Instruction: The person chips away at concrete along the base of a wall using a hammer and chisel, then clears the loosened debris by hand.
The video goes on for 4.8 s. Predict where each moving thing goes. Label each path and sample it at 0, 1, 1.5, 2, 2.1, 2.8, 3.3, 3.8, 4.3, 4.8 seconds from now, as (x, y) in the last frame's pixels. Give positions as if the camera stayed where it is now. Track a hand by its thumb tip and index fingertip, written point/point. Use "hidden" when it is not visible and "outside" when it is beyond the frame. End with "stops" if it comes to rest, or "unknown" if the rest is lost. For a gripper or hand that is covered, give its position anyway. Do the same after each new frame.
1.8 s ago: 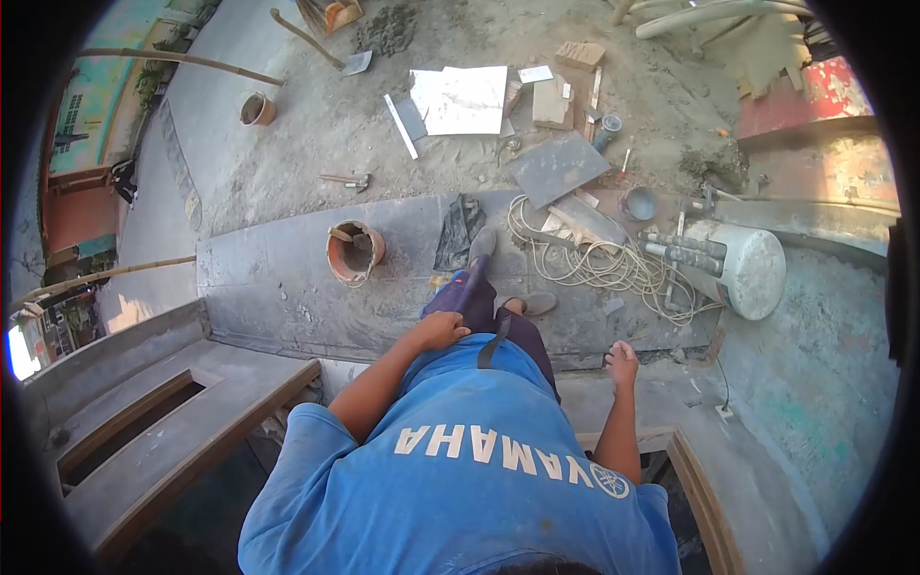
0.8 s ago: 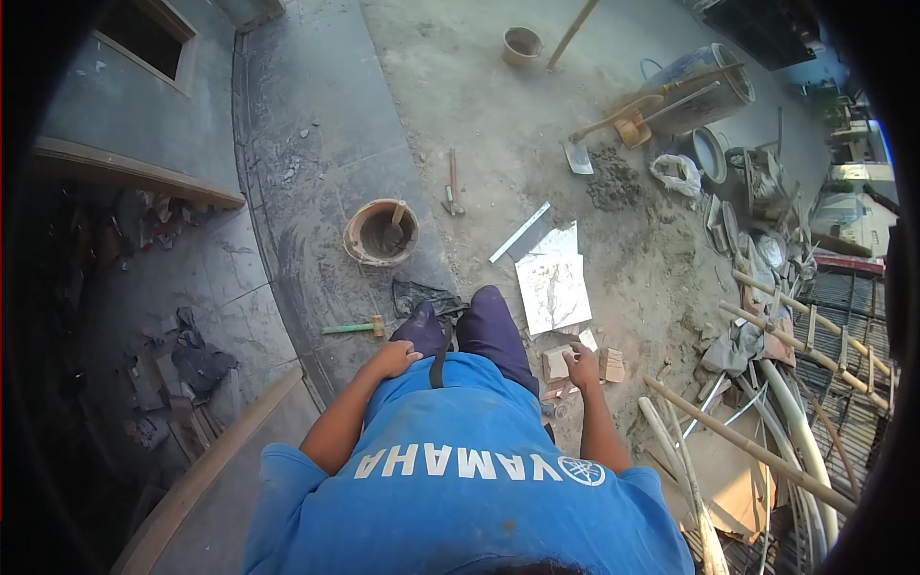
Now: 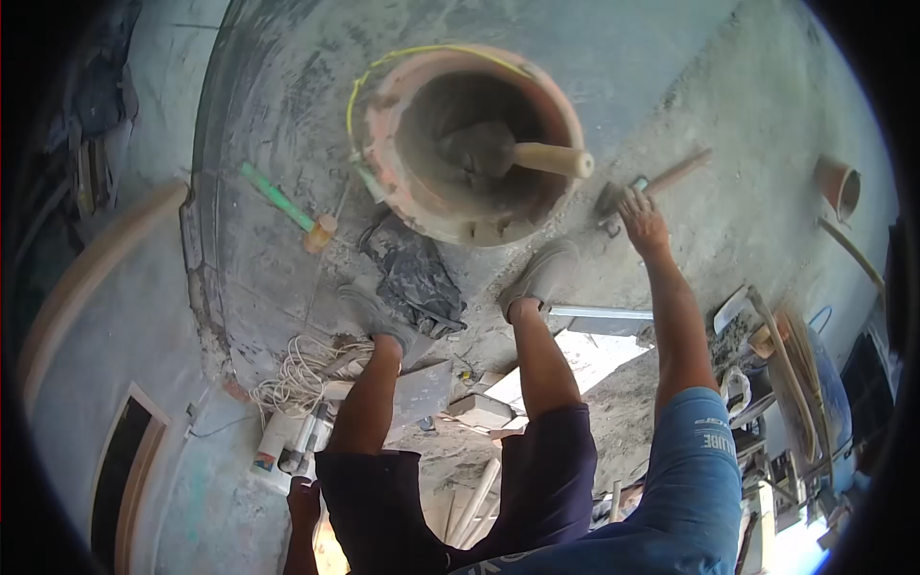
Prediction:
claw hammer with wooden handle: (657, 184) (279, 546) (220, 548) (183, 480) (164, 467) (158, 445) (196, 384) (216, 360) (228, 380) (226, 391)
chisel with green handle: (628, 201) (241, 531) (222, 553) (197, 503) (209, 502) (209, 484) (214, 396) (218, 367) (214, 364) (211, 363)
left hand: (319, 488)/(310, 486) outside/(256, 558) (220, 547)/(212, 545) (188, 503)/(186, 497) (198, 502)/(198, 498) (199, 484)/(202, 481) (210, 400)/(213, 398) (210, 369)/(212, 366) stops
right hand: (627, 215)/(620, 198) (257, 556)/(237, 533) (220, 567)/(206, 555) (180, 508)/(179, 502) (164, 494)/(164, 487) (160, 474)/(155, 467) (193, 405)/(189, 399) (209, 379)/(204, 372) (214, 391)/(208, 391) (213, 397)/(207, 397)

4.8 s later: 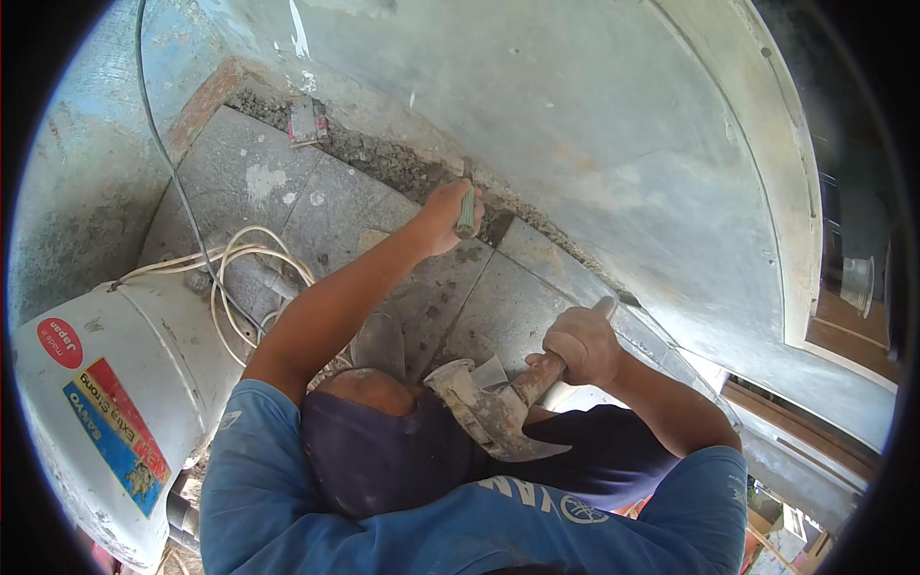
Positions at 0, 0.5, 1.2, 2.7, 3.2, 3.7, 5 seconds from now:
claw hammer with wooden handle: (523, 390) (519, 277) (517, 264) (570, 271) (544, 263) (539, 271) (520, 290)
chisel with green handle: (467, 206) (471, 201) (467, 199) (492, 202) (490, 204) (489, 206) (431, 197)
left hand: (466, 181)/(478, 192) (467, 178)/(475, 187) (469, 179)/(477, 191) (480, 171)/(494, 181) (480, 170)/(497, 179) (473, 178)/(487, 187) (426, 170)/(438, 184)
right hand: (536, 359)/(549, 339) (538, 300)/(553, 284) (538, 293)/(553, 282) (540, 288)/(545, 274) (535, 288)/(543, 277) (531, 292)/(537, 286) (524, 302)/(533, 279)

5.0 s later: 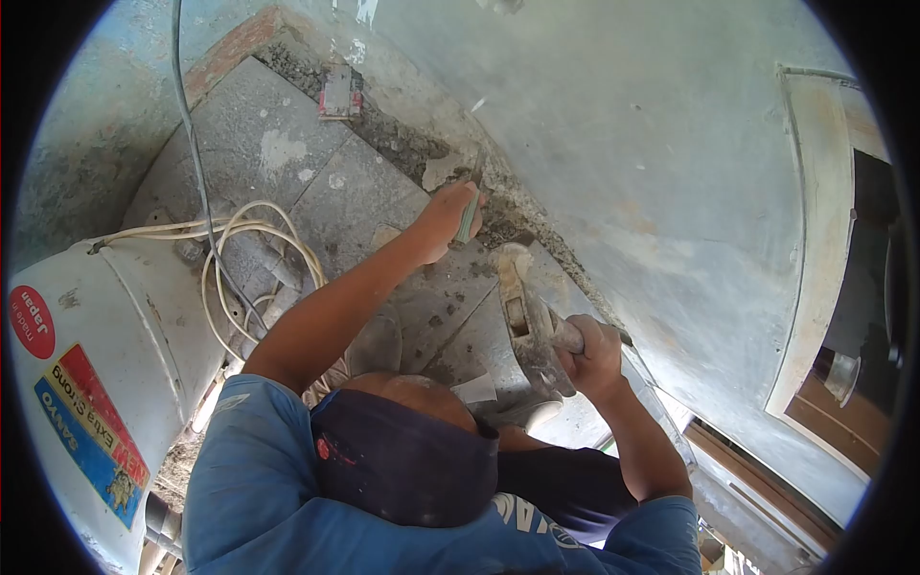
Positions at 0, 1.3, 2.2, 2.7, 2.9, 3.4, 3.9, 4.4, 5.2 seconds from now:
claw hammer with wooden handle: (549, 331) (517, 365) (502, 382) (515, 433) (503, 290) (514, 393) (516, 457) (512, 306) (527, 315)
chisel with green handle: (470, 211) (475, 200) (470, 194) (475, 188) stops
left hand: (471, 183)/(479, 200) (477, 166)/(487, 186) (471, 161)/(480, 179) (477, 158)/(482, 174) (478, 167)/(481, 182) (477, 160)/(479, 175) stops
right hand: (550, 342)/(566, 323) (521, 354)/(539, 342) (507, 351)/(529, 346) (502, 372)/(516, 361) (518, 316)/(537, 307) (505, 361)/(520, 352) (496, 371)/(513, 378) (518, 313)/(527, 311) (528, 316)/(526, 305)

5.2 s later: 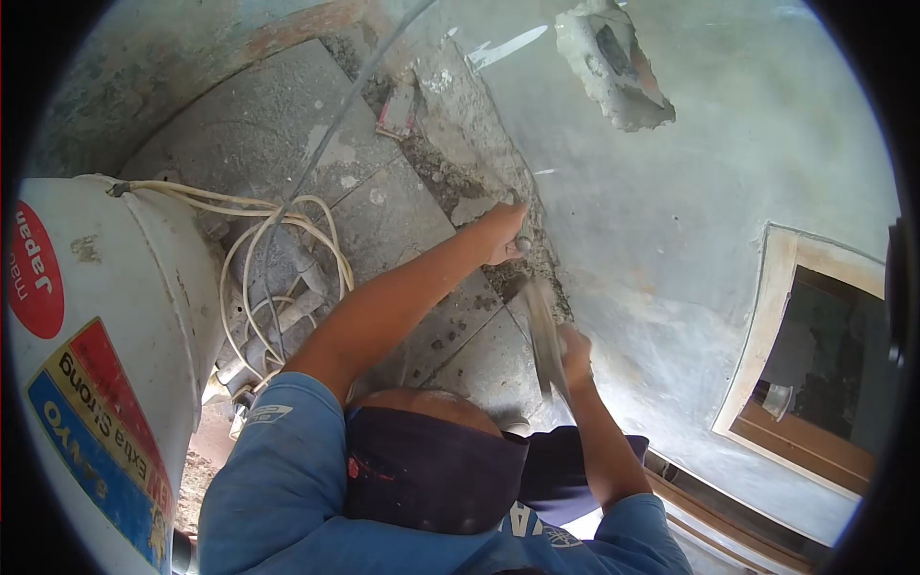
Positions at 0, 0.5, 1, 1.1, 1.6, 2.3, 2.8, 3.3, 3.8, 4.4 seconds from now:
claw hammer with wooden handle: (551, 345) (562, 311) (591, 337) (597, 349) (533, 302) (527, 297) (575, 331) (549, 316) (581, 340) (613, 350)
left hand: (525, 208)/(527, 222) (509, 202)/(511, 214) (514, 213)/(518, 226) (512, 210)/(516, 222) (520, 203)/(530, 215) (516, 201)/(523, 213) (509, 204)/(520, 214) (506, 224)/(511, 239) (509, 218)/(512, 230) (513, 235)/(514, 247)
right hand: (551, 346)/(551, 337) (555, 329)/(558, 334) (574, 356)/(581, 348) (561, 348)/(569, 342) (523, 314)/(521, 321) (514, 310)/(514, 315) (541, 318)/(542, 316) (531, 325)/(530, 324) (547, 332)/(549, 339) (576, 336)/(576, 351)

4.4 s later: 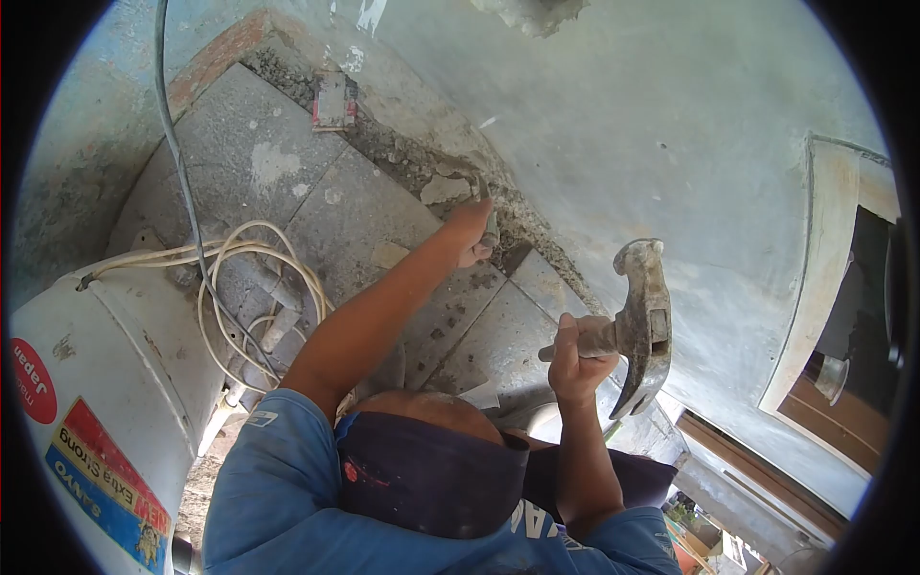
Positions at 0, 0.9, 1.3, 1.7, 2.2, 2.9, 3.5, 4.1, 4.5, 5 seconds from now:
claw hammer with wooden handle: (615, 335) (526, 296) (524, 300) (532, 324) (553, 315) (513, 329) (439, 371) (426, 449) (420, 479) (433, 415)
chisel with green handle: (489, 218) (497, 220) (496, 223) (491, 232) (493, 237) (437, 211) (429, 205) (448, 191) stops
left hand: (489, 203)/(492, 216) (499, 199)/(505, 217) (497, 201)/(503, 219) (491, 212)/(496, 227) (491, 219)/(489, 233) (446, 186)/(449, 210) (443, 175)/(445, 198) (455, 153)/(459, 175) (459, 166)/(459, 182) (463, 161)/(465, 183)
right hand: (565, 321)/(566, 340) (522, 329)/(534, 325) (516, 332)/(526, 324) (517, 350)/(532, 335) (534, 336)/(545, 326) (518, 349)/(536, 332) (469, 393)/(506, 360) (482, 403)/(498, 387) (480, 439)/(503, 417) (498, 369)/(514, 345)

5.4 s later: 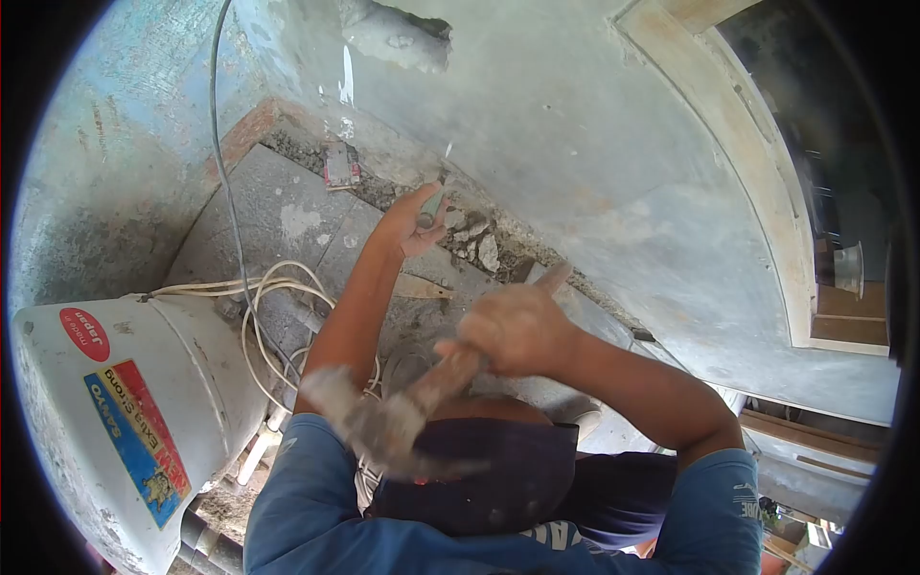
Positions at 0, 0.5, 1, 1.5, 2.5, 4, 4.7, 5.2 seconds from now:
claw hammer with wooden handle: (436, 385) (489, 268) (470, 305) (455, 385) hidden hidden (538, 395) (519, 380)
right hand: (475, 338)/(483, 312) (488, 318)/(497, 294) (486, 320)/(508, 306) (473, 358)/(486, 337) unknown

